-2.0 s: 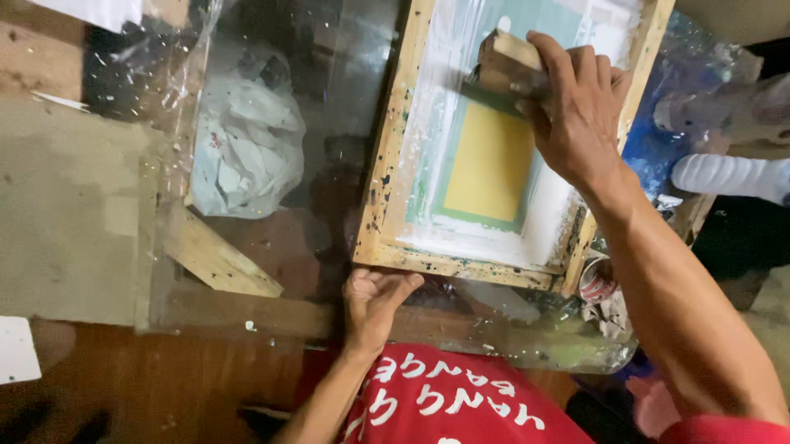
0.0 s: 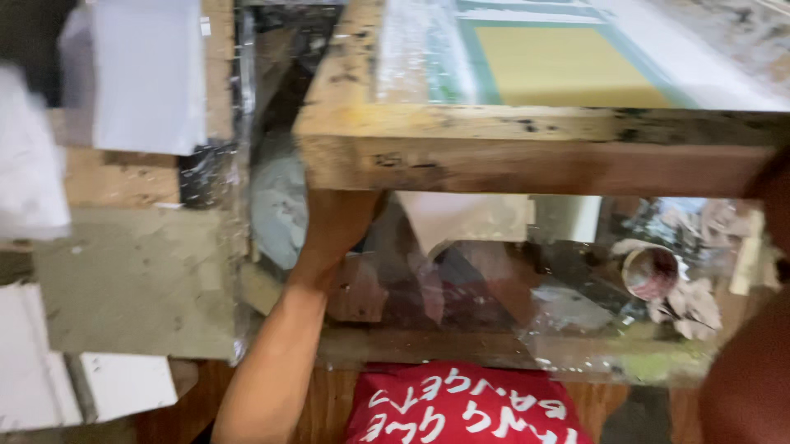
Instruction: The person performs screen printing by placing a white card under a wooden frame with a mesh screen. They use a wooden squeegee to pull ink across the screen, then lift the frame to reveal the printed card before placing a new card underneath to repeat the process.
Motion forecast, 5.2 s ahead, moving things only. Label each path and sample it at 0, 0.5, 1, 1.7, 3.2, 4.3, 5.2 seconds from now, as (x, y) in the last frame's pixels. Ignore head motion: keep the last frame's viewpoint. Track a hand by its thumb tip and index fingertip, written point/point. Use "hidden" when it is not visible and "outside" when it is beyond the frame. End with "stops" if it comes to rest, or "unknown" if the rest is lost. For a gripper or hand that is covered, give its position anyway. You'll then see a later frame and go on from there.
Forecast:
wooden screen printing frame: hidden hidden (517, 111) (504, 146) (493, 133) (491, 127) (488, 134)
wooden squeegee: hidden hidden (625, 196) (488, 14) (486, 110) (475, 165) (469, 182)
white card in clear plastic: (451, 220) (218, 256) (166, 287) stops
left hand: (393, 177)/(365, 130) (148, 286)/(116, 282) (283, 312)/(284, 296) (451, 317)/(426, 308) (450, 313)/(428, 283) (442, 296)/(434, 287) (447, 288)/(436, 291)

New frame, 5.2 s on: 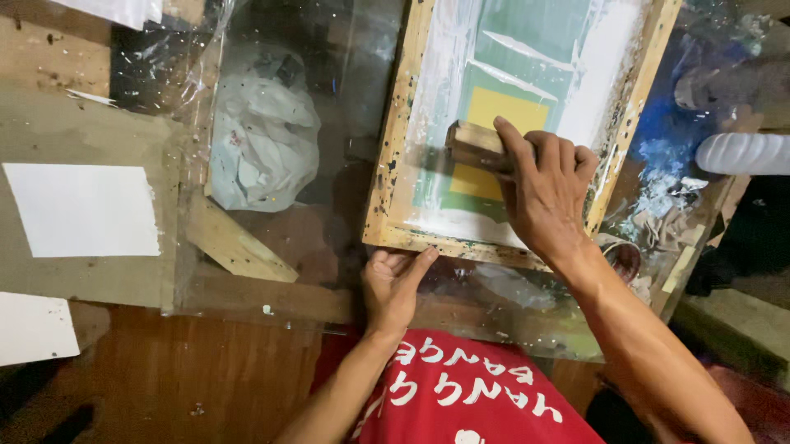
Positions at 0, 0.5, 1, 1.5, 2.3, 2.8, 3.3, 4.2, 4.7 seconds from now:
wooden screen printing frame: (518, 99) (519, 91) (533, 111) (591, 23) (628, 12) hidden hidden (524, 111) (540, 101)
wooden squeegee: (491, 148) (492, 149) (540, 91) hidden hidden hidden hidden outside (549, 1)
white card in clear plastic: hidden hidden hidden hidden hidden (399, 111) (239, 120) stops
left hand: (441, 256)/(424, 258) (442, 256)/(428, 256) (448, 289)/(425, 278) (510, 105)/(483, 113) (438, 60)/(448, 56) (323, 121)/(291, 83) (228, 211)/(190, 198) (441, 290)/(404, 267) (453, 292)/(419, 258)
right hand: (503, 179)/(504, 129) (509, 182)/(506, 132) (556, 121)/(560, 72) (732, 159)/(731, 170) outside unknown

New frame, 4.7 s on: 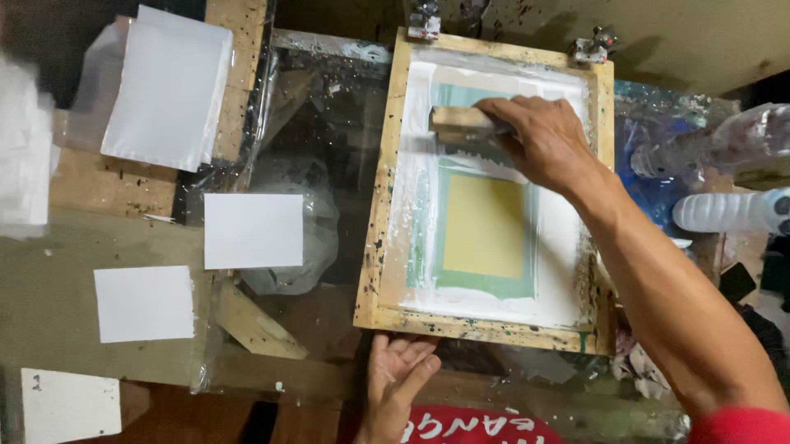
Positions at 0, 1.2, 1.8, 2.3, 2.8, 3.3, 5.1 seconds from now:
wooden screen printing frame: (491, 191) (485, 190) (484, 184) (483, 186) (481, 183) (484, 191) (545, 131)
wooden squeegee: (475, 123) (475, 142) (460, 261) (472, 148) (467, 256) (470, 152) hidden
left hand: (433, 363)/(406, 333) (426, 342)/(399, 345) (422, 330)/(408, 331) (423, 333)/(412, 332) (430, 324)/(418, 327) (427, 334)/(414, 330) (395, 215)/(394, 219)
right hand: (498, 140)/(482, 112) (501, 167)/(485, 135) (479, 279)/(465, 247) (485, 180)/(480, 138) (486, 284)/(472, 243) (486, 183)/(477, 139) (722, 212)/(757, 131)

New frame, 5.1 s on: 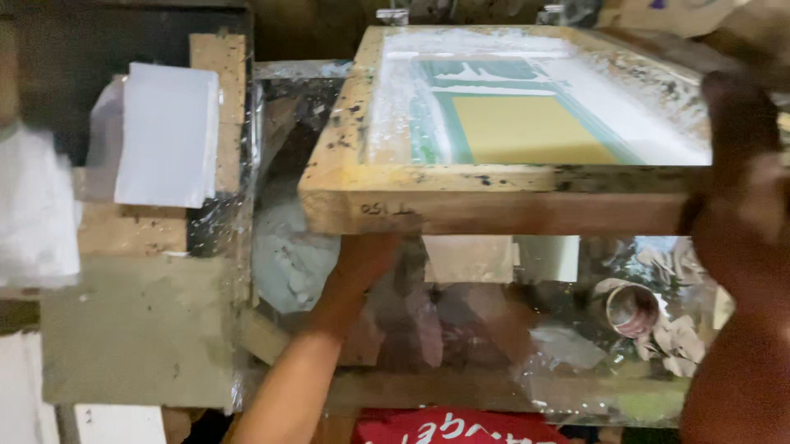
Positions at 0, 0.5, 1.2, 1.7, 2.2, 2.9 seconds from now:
wooden screen printing frame: (525, 123) (470, 85) (488, 187) (493, 191) (490, 179) (490, 174)
wooden squeegee: hidden hidden (509, 201) (475, 151) (485, 274) (475, 208)
white card in clear plastic: hidden (182, 344) (166, 379) (166, 379) (166, 379) hidden
left hand: (397, 222)/(397, 226) (134, 358)/(134, 354) (451, 355)/(419, 345) (454, 352)/(429, 361) (443, 336)/(437, 338) (445, 331)/(435, 340)
right hand: (717, 181)/(737, 93) (496, 345)/(493, 336) (540, 221)/(534, 194) (506, 165)/(477, 137) (511, 286)/(493, 261) (498, 222)/(474, 195)

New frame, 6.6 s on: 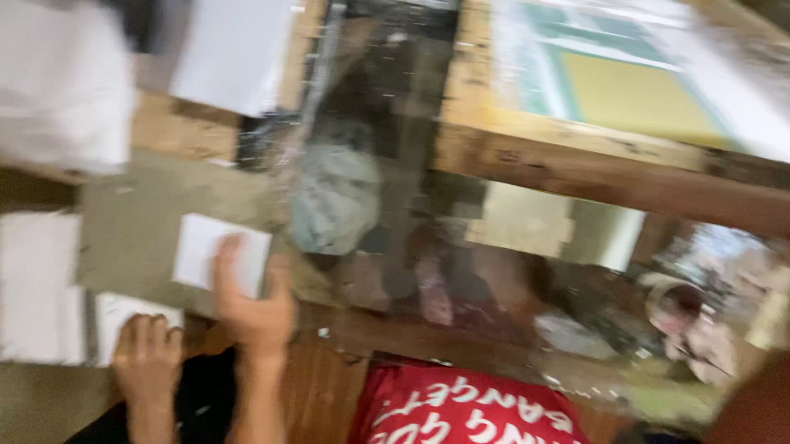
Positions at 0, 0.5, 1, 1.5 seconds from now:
wooden screen printing frame: hidden (671, 72) (671, 79) (667, 96)
wooden squeegee: hidden outside outside (775, 168)
white card in clear plastic: (222, 255) (295, 226) hidden hidden
left hand: (277, 261)/(240, 243) (520, 245)/(511, 212) (515, 246)/(506, 217) (530, 305)/(500, 263)

